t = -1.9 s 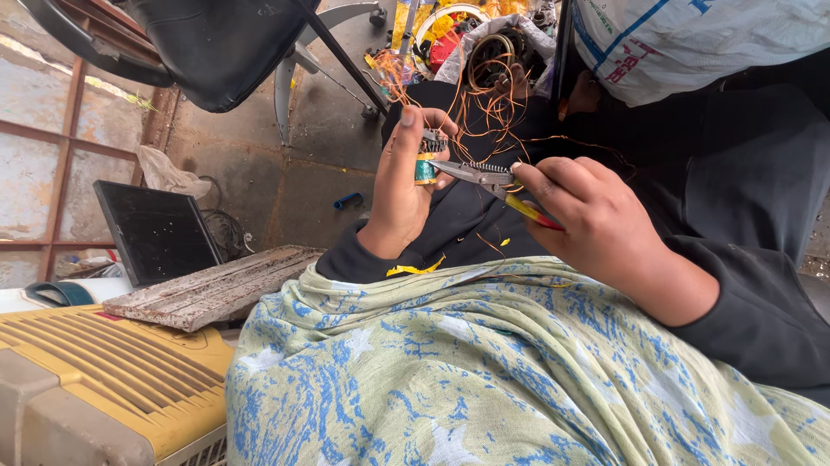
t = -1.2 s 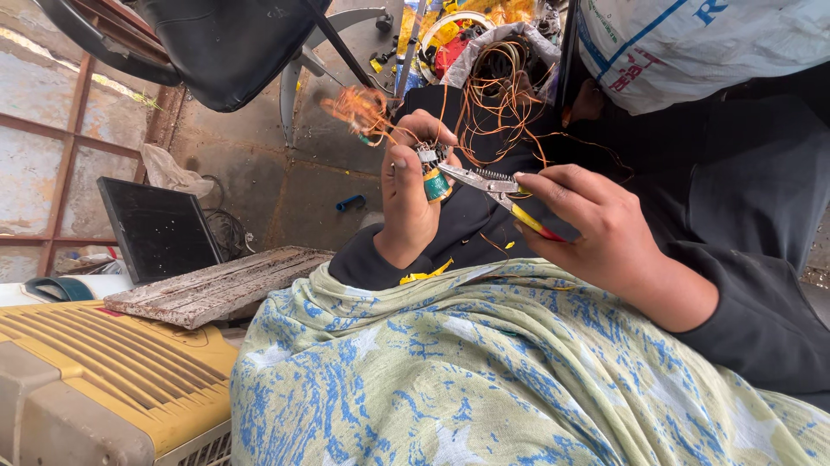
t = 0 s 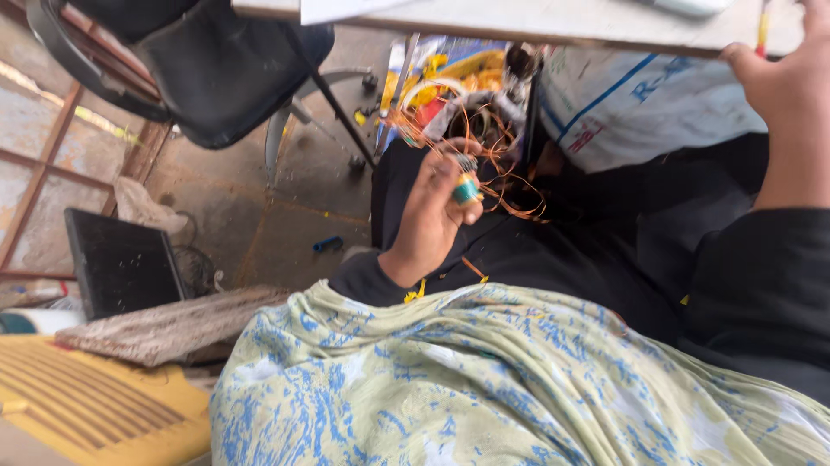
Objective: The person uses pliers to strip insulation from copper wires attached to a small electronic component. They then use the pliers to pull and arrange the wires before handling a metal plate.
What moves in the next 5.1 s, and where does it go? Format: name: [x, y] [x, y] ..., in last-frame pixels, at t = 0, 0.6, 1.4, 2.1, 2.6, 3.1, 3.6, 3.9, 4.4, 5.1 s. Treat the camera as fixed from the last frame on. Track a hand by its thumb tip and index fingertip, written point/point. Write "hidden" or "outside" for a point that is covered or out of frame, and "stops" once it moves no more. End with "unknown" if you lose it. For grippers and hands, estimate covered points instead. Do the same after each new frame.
small green coil component with copper wires: [464, 184] [568, 142] [577, 158] [580, 154] [582, 160] [582, 160] [589, 195] [587, 173] stops
pliers with red and yellow handles: [763, 23] outside stops
left hand: [441, 159]/[471, 147] [559, 155]/[567, 106] [564, 174]/[587, 118] [567, 180]/[600, 123] [570, 186]/[604, 127] [571, 177]/[596, 119] [568, 197]/[595, 158] [567, 185]/[598, 137] [569, 196]/[602, 138] [576, 199]/[610, 138]
right hand: [731, 58]/[787, 11] [609, 134]/[611, 114] [582, 165]/[597, 144] [587, 161]/[594, 145] [590, 172]/[597, 150] [597, 162]/[607, 147] [621, 173]/[593, 144] [622, 168]/[626, 149] [595, 194]/[606, 172] [591, 193]/[607, 176]

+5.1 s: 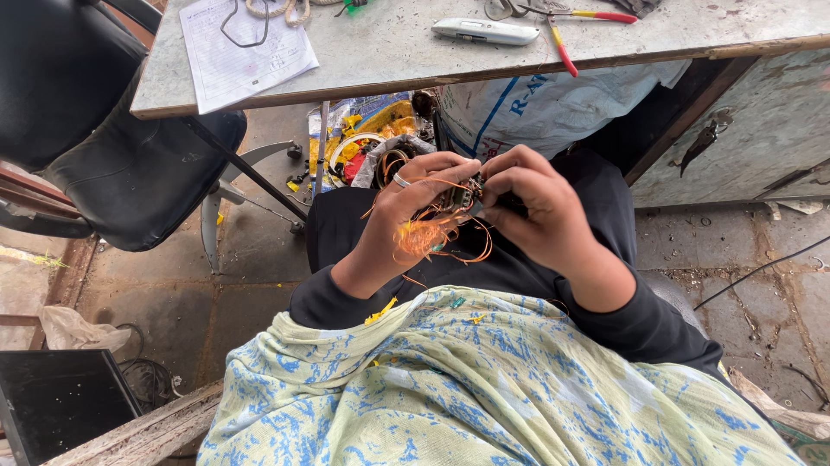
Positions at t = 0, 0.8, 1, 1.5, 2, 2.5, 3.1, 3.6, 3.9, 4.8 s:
small green coil component with copper wires: [469, 197] [474, 199] [475, 196] [437, 156] [467, 180] [471, 184] [474, 193] [471, 182] [470, 178] [471, 185]
left hand: [466, 221]/[474, 167] [469, 223]/[477, 168] [471, 219]/[477, 164] [432, 180]/[417, 126] [462, 203]/[457, 148] [465, 206]/[462, 156] [450, 212]/[455, 143] [446, 195]/[460, 150] [465, 205]/[460, 150] [461, 200]/[467, 154]
right hand: [481, 212]/[487, 197] [490, 199]/[491, 189] [491, 197]/[494, 186] [485, 197]/[491, 190] [469, 199]/[480, 163] [468, 205]/[477, 174] [468, 223]/[488, 184] [469, 221]/[493, 177] [491, 192]/[493, 172] [494, 187]/[494, 178]

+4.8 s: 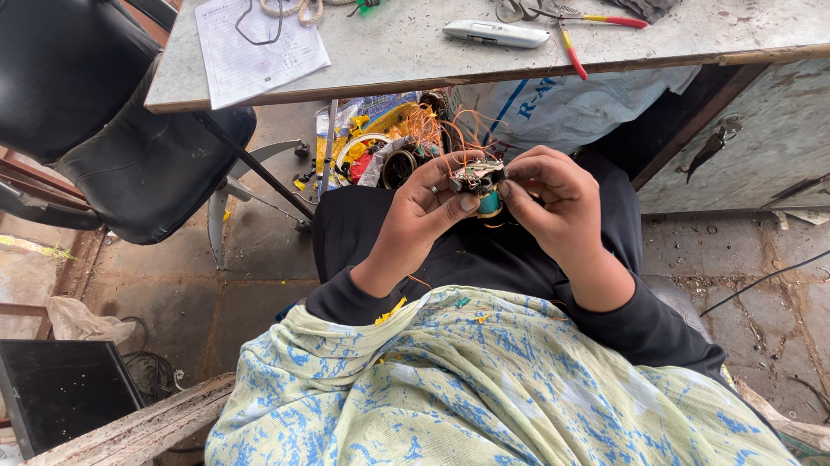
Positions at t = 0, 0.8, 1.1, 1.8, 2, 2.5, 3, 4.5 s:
small green coil component with copper wires: [481, 185] [473, 177] [475, 173] [489, 187] [489, 192] [474, 187] [447, 179] [422, 253]
left hand: [471, 200]/[477, 155] [475, 205]/[463, 158] [466, 194]/[463, 150] [479, 206]/[485, 165] [475, 203]/[484, 171] [449, 187]/[473, 164] [432, 176]/[441, 148] [442, 274]/[448, 259]
right hand: [504, 188]/[504, 180] [486, 200]/[497, 169] [479, 197]/[491, 166] [500, 191]/[511, 177] [493, 197]/[509, 183] [466, 213]/[492, 185] [463, 218]/[471, 185] [504, 265]/[499, 244]

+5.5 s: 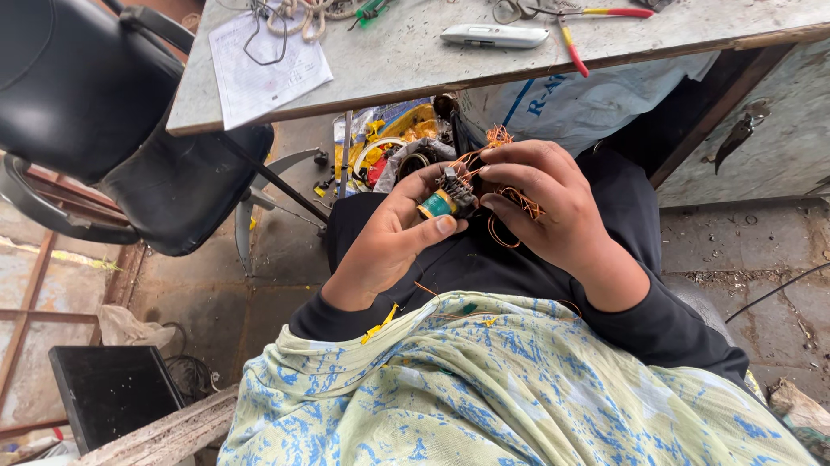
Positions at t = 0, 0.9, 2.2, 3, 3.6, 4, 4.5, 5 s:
small green coil component with copper wires: [447, 199] [446, 221] [461, 216] [474, 237] [468, 225] [469, 218] [465, 212] [463, 214]
left hand: [446, 218]/[454, 168] [451, 237]/[470, 195] [455, 239]/[458, 181] [495, 275]/[472, 201] [468, 251]/[458, 187] [463, 264]/[450, 179] [450, 236]/[452, 176] [447, 232]/[457, 179]
right hand: [487, 202]/[489, 171] [527, 218]/[533, 218] [470, 242]/[499, 212] [499, 221]/[510, 216] [498, 219]/[508, 207] [488, 222]/[505, 199] [488, 220]/[504, 198] [483, 225]/[500, 209]

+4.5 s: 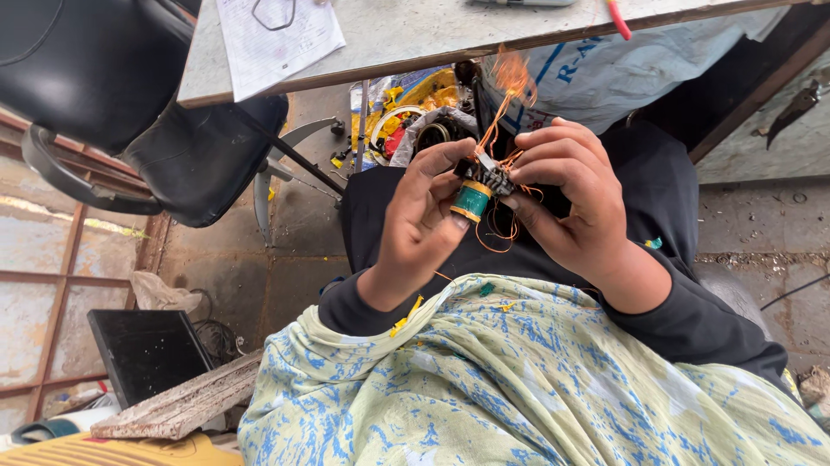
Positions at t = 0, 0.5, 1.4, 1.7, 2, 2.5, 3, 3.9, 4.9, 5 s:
left hand: [462, 216]/[465, 152] [459, 211]/[470, 155] [485, 214]/[481, 168] [481, 206]/[479, 169] [488, 209]/[489, 170] [480, 205]/[486, 174] [485, 192]/[489, 172] [478, 193]/[482, 168] [474, 199]/[474, 179] [475, 198]/[474, 178]
right hand: [503, 199]/[521, 176] [498, 205]/[517, 187] [506, 191]/[498, 172] [503, 199]/[498, 177] [503, 208]/[508, 193] [503, 202]/[501, 191] [491, 205]/[493, 189] [497, 201]/[495, 185] [480, 217]/[488, 186] [480, 216]/[488, 184]

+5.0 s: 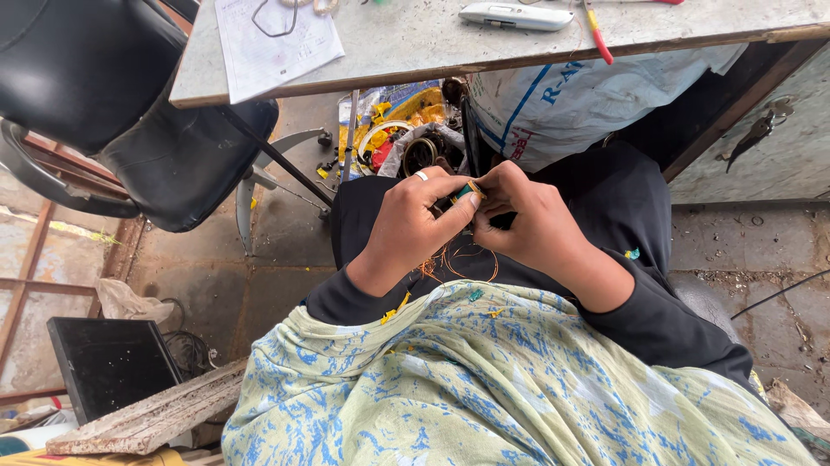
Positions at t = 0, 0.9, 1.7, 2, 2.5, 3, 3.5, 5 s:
small green coil component with copper wires: [469, 193] [471, 191] [467, 172] [474, 178] [484, 188] [479, 169] [454, 137] [393, 170]
pliers with red and yellow handles: [594, 9] [594, 9] [594, 9] [594, 9] [594, 9] [594, 9] [594, 9] [674, 49]
left hand: [472, 201]/[472, 182] [478, 199]/[478, 176] [462, 187]/[469, 158] [473, 195]/[475, 163] [482, 203]/[483, 171] [474, 189]/[480, 152] [430, 130]/[463, 110] [350, 168]/[400, 149]
right hand: [475, 220]/[484, 189] [477, 210]/[489, 181] [498, 194]/[494, 179] [494, 197]/[494, 180] [494, 201]/[504, 192] [483, 193]/[495, 159] [547, 68]/[581, 19] [660, 38]/[676, 42]

